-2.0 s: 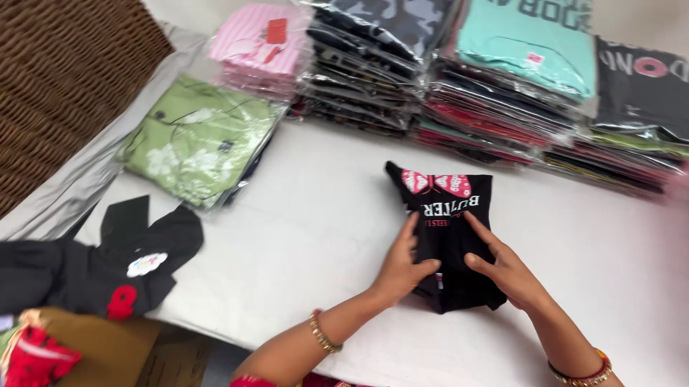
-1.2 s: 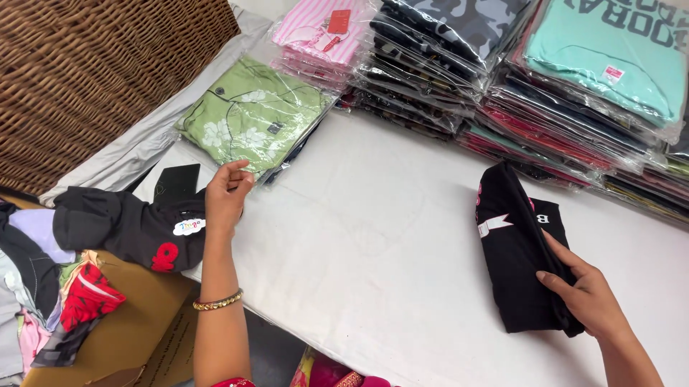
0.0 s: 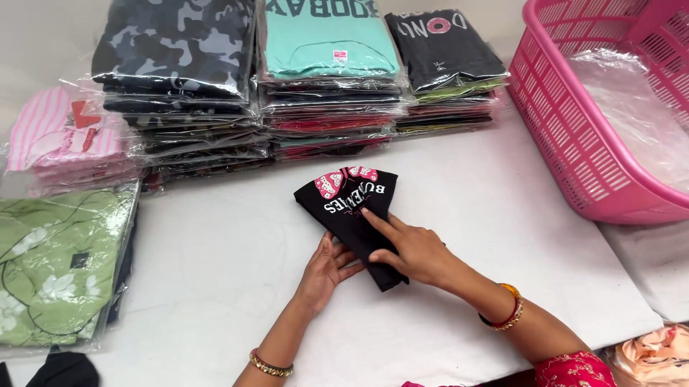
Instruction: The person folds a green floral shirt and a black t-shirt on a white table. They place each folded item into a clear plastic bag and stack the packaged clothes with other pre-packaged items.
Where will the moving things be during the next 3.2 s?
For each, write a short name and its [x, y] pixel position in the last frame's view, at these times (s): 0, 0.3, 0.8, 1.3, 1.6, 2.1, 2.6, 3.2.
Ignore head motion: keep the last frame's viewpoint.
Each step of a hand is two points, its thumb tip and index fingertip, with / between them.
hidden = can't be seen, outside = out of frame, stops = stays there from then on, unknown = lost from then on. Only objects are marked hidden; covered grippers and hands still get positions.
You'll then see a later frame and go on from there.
black butterfly-print t-shirt: [355, 220] [368, 236] [373, 249] stops
clear plastic bag: hidden hidden hidden hidden hidden [626, 104] [396, 222] [387, 239]
left hand: [326, 236]/[347, 227] [346, 259]/[331, 225] [313, 249]/[301, 212] [344, 242]/[346, 217] [342, 241]/[345, 220] [343, 241]/[346, 223] [300, 214]/[302, 192] [334, 246]/[344, 211]
right hand: [370, 259]/[367, 208] [410, 230]/[399, 192] [639, 139]/[657, 99] [626, 170]/[625, 164] [671, 151]/[651, 132] [663, 131]/[650, 123] [336, 353]/[312, 354] [443, 199]/[444, 171]

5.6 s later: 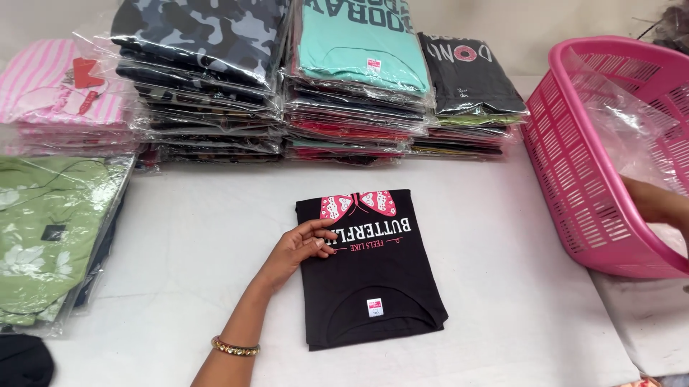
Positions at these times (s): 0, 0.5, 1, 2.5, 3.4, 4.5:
black butterfly-print t-shirt: [367, 267] [367, 267] [367, 267] [367, 267] [367, 267] [376, 253]
clear plastic bag: hidden hidden hidden [340, 280] [362, 278] [270, 279]
left hand: [323, 240]/[332, 222] [327, 241]/[336, 222] [323, 234]/[335, 220] [288, 236]/[285, 199] [264, 171]/[270, 175] [194, 194]/[179, 179]

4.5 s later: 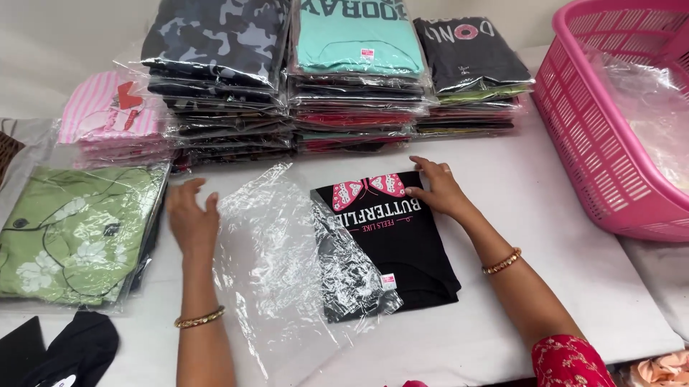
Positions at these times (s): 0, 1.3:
black butterfly-print t-shirt: [383, 243] [394, 209]
left hand: [218, 199]/[205, 186] [347, 204]/[321, 163]
right hand: [407, 193]/[411, 159] [430, 208]/[437, 167]

